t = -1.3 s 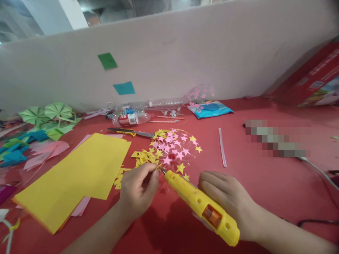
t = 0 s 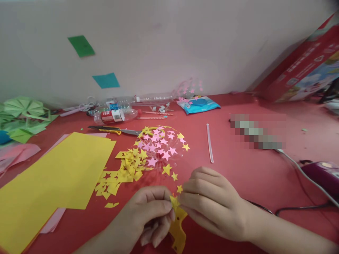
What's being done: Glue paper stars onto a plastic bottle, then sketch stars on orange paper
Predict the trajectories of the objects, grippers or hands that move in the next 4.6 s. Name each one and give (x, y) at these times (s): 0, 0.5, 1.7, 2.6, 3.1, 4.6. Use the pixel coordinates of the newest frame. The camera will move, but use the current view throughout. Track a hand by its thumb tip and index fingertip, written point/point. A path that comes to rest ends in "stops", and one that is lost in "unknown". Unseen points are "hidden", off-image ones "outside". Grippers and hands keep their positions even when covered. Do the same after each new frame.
yellow paper star: (175, 202) (184, 169) (178, 168) (176, 169) (169, 167) (167, 170)
yellow paper star: hidden hidden hidden hidden (188, 185) (175, 208)
left hand: (173, 202)/(171, 217) (170, 173)/(175, 160) (170, 172)/(176, 163) (170, 171)/(175, 164) (163, 169)/(170, 156) (167, 204)/(176, 221)
right hand: (187, 200)/(179, 205) (193, 170)/(189, 176) (187, 166)/(187, 176) (182, 167)/(181, 167) (188, 187)/(193, 198) (182, 209)/(185, 212)

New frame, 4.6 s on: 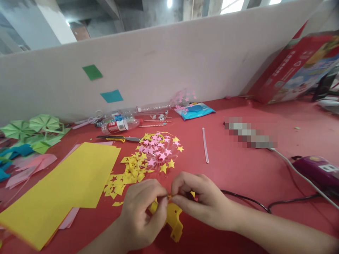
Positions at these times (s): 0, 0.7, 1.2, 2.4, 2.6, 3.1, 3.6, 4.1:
yellow hot glue gun: (172, 217) (164, 222) (180, 201) (180, 202) (180, 202) (180, 201) (181, 199) (168, 218)
yellow paper star: (169, 196) (134, 158) (143, 163) (144, 164) (144, 164) (143, 164) (144, 164) (137, 160)
left hand: (163, 194)/(169, 205) (133, 161)/(134, 167) (141, 166)/(142, 175) (141, 168)/(143, 177) (141, 167)/(143, 176) (140, 167)/(143, 176) (140, 167)/(143, 176) (132, 161)/(136, 166)
right hand: (174, 197)/(177, 200) (182, 223)/(174, 218) (173, 204)/(179, 198) (177, 193)/(189, 202) (177, 194)/(189, 202) (176, 195)/(191, 203) (175, 195)/(191, 203) (178, 214)/(179, 212)

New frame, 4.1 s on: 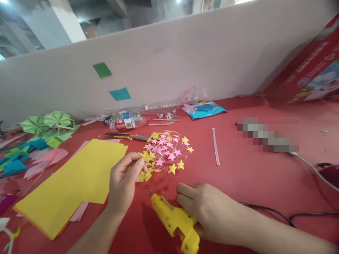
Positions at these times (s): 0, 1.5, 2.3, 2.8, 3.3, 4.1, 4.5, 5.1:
yellow hot glue gun: (176, 220) (196, 199) stops
cut plastic bottle decorated with stars: (168, 150) (172, 142) (169, 145) (167, 145) (169, 145) (169, 146) (171, 146) (175, 142)
yellow paper star: (145, 159) (190, 160) (187, 167) (188, 168) (188, 167) (189, 166) (188, 165) (187, 159)
left hand: (141, 160)/(144, 165) (184, 158)/(185, 152) (178, 160)/(186, 156) (179, 161)/(186, 157) (180, 162)/(188, 157) (182, 161)/(188, 159) (183, 159)/(188, 158) (180, 156)/(187, 148)
right hand: (186, 217)/(187, 215) (201, 158)/(198, 163) (196, 162)/(192, 169) (195, 162)/(192, 168) (197, 160)/(194, 164) (196, 164)/(197, 166) (196, 165)/(195, 166) (198, 163)/(195, 164)

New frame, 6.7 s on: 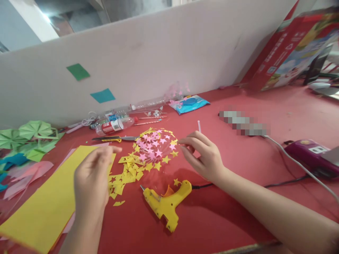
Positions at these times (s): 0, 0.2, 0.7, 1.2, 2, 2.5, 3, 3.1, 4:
left hand: (111, 147)/(118, 151) (120, 147)/(127, 145) (129, 159)/(135, 159) (123, 147)/(127, 151) (171, 183)/(179, 185) (161, 184)/(171, 188) (167, 186)/(171, 189) (171, 185)/(170, 192) (168, 184)/(169, 195)
right hand: (185, 147)/(178, 147) (180, 157)/(173, 155) (184, 144)/(176, 138) (180, 172)/(185, 178) (185, 184)/(190, 181) (182, 184)/(178, 181) (181, 181)/(181, 181) (182, 184)/(182, 184) (178, 186)/(181, 186)

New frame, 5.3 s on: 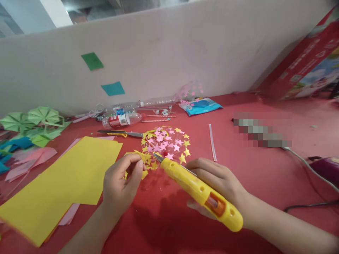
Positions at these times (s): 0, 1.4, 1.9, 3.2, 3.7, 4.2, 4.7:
yellow hot glue gun: (200, 192) (200, 194) (199, 194) (199, 197) (200, 196) (168, 209) (177, 215)
yellow paper star: (143, 162) (146, 164) (146, 165) (145, 165) (145, 165) (144, 159) (175, 187)
left hand: (139, 161)/(143, 168) (146, 166)/(150, 175) (146, 167)/(150, 176) (146, 167)/(150, 175) (143, 169)/(148, 176) (143, 160)/(146, 169) (175, 189)/(170, 200)
right hand: (187, 202)/(187, 188) (183, 200)/(197, 201) (183, 199)/(198, 200) (183, 199)/(200, 204) (189, 196)/(205, 204) (183, 217)/(173, 199) (187, 187)/(179, 192)

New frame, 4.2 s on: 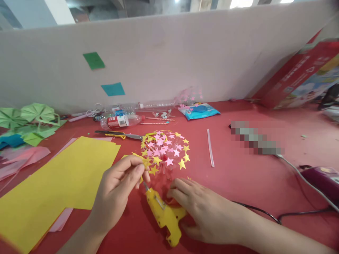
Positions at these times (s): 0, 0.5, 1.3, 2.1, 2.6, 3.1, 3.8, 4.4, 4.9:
yellow hot glue gun: (166, 214) (174, 221) stops
yellow paper star: (147, 165) (177, 197) (178, 179) (167, 177) (168, 176) (167, 176) (165, 175) (161, 171) (163, 171)
left hand: (143, 165)/(146, 174) (175, 195)/(170, 207) (159, 175)/(162, 166) (157, 176)/(165, 172) (156, 177)/(164, 173) (154, 176)/(164, 173) (159, 176)/(164, 172) (156, 173)/(163, 167) (156, 172)/(162, 169)
right hand: (182, 223)/(171, 205) (188, 194)/(179, 198) (187, 177)/(182, 180) (175, 178)/(173, 182) (177, 170)/(173, 180) (171, 172)/(171, 178) (172, 174)/(169, 173) (174, 172)/(167, 175) (173, 176)/(164, 176)

